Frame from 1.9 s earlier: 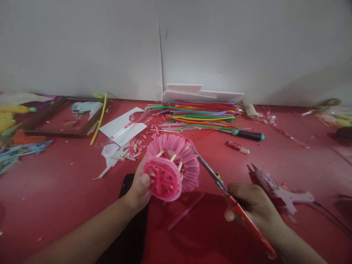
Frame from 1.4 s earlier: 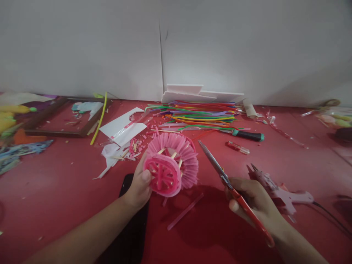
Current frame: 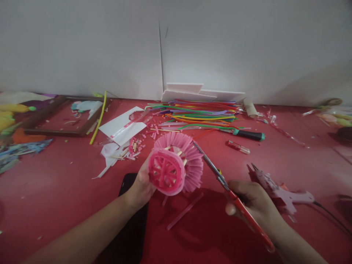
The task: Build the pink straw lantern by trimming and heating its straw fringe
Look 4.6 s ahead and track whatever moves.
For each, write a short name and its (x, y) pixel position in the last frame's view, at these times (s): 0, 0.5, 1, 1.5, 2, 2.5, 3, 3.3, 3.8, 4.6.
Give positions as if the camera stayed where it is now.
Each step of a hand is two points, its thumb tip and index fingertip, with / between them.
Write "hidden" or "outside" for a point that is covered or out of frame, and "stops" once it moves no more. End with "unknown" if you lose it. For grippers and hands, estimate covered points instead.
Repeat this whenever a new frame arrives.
red-handled scissors: (230, 193) (232, 192) (234, 187) (231, 190) (232, 194) stops
left hand: (142, 171)/(170, 156) (156, 176)/(172, 145) (151, 168)/(173, 143) (143, 165)/(165, 147) (146, 166)/(166, 148) (151, 167)/(168, 152) (148, 168)/(165, 150) (150, 169)/(164, 151) (151, 169)/(164, 151) (153, 169)/(164, 149)
right hand: (226, 210)/(237, 209) (225, 204)/(235, 209) (226, 200)/(238, 204) (226, 204)/(234, 205) (227, 207)/(236, 207) (228, 210)/(236, 208) (227, 207)/(234, 205) (227, 207)/(234, 205) (230, 209)/(236, 206) (229, 215)/(239, 211)

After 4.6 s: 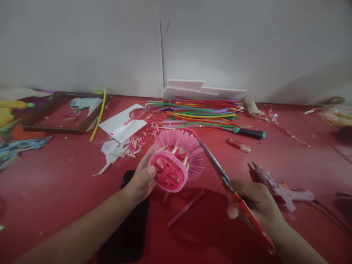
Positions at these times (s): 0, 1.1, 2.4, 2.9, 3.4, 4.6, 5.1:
pink straw lantern: (175, 160) (177, 161) (174, 163) (174, 164) (173, 163) (165, 141) (173, 152)
red-handled scissors: (234, 194) (232, 192) (231, 191) (230, 191) (231, 192) (233, 179) (235, 181)
left hand: (154, 166)/(165, 147) (151, 164)/(166, 148) (153, 163)/(164, 150) (150, 163)/(161, 151) (152, 162)/(164, 149) (140, 148)/(155, 133) (152, 154)/(161, 141)
right hand: (229, 212)/(239, 209) (227, 207)/(236, 204) (226, 205)/(237, 204) (225, 205)/(236, 204) (217, 201)/(241, 206) (222, 186)/(236, 194) (225, 191)/(236, 196)

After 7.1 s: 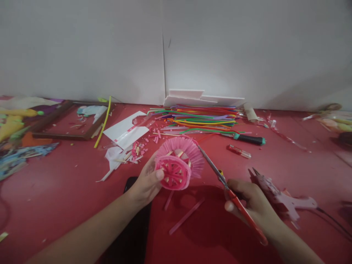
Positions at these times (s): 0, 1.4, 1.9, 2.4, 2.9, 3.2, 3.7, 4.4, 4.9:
pink straw lantern: (178, 163) (172, 160) (171, 158) (181, 162) (175, 169) (176, 169) (175, 170) (168, 154) (177, 158)
left hand: (164, 170)/(174, 154) (159, 162)/(166, 142) (158, 156)/(163, 146) (171, 168)/(178, 157) (164, 171)/(169, 163) (166, 170)/(169, 162) (164, 168)/(168, 160) (154, 149)/(162, 148) (164, 168)/(169, 147)
right hand: (224, 204)/(235, 206) (224, 204)/(236, 206) (222, 198)/(235, 202) (225, 195)/(235, 201) (227, 205)/(237, 206) (227, 203)/(237, 206) (222, 204)/(237, 206) (224, 197)/(236, 203) (228, 199)/(237, 204)

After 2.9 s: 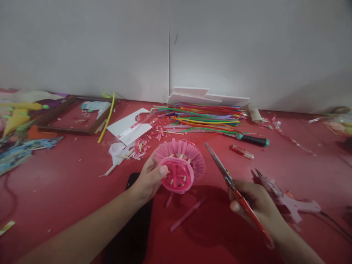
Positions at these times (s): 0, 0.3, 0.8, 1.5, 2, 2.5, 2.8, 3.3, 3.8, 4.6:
pink straw lantern: (179, 166) (179, 166) (178, 167) (172, 151) (180, 156) (181, 162) (177, 163) (177, 161) (181, 162) (179, 155)
red-handled scissors: (235, 192) (235, 192) (233, 193) (234, 189) (237, 189) (237, 192) (239, 198) (240, 197) (237, 190) (237, 189)
left hand: (169, 168)/(173, 160) (171, 166)/(173, 159) (168, 164)/(171, 157) (157, 146)/(165, 145) (168, 164)/(173, 145) (165, 164)/(173, 156) (158, 158)/(173, 158) (156, 160)/(166, 158) (182, 190)/(164, 140) (186, 180)/(159, 142)
right hand: (230, 204)/(238, 206) (230, 202)/(238, 206) (225, 203)/(239, 206) (226, 196)/(237, 203) (231, 198)/(238, 204) (229, 202)/(240, 205) (230, 210)/(244, 207) (224, 201)/(252, 204) (226, 192)/(249, 203) (228, 191)/(248, 202)

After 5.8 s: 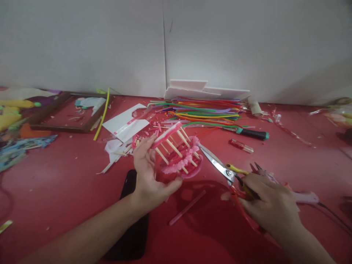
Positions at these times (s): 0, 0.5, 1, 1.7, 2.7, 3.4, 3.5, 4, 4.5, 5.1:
pink straw lantern: hidden (178, 152) (175, 163) (176, 162) (176, 163) (177, 162) (177, 162) (177, 166) (176, 163) (176, 161)
red-handled scissors: (235, 183) (237, 185) (239, 190) (238, 189) (239, 187) (238, 190) (238, 189) (238, 189) (246, 190) (244, 191)
right hand: (231, 184)/(249, 201) (226, 188)/(249, 201) (224, 194)/(248, 200) (224, 195)/(248, 200) (226, 195)/(246, 199) (224, 195)/(255, 200) (223, 194)/(254, 200) (224, 196)/(248, 200) (239, 200)/(246, 207) (236, 198)/(245, 208)

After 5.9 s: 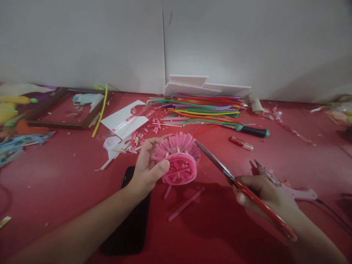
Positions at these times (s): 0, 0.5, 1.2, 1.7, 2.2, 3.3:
right hand: (233, 195)/(242, 206) (227, 195)/(243, 204) (225, 197)/(245, 205) (224, 196)/(247, 202) (223, 195)/(250, 205) (223, 193)/(249, 200)

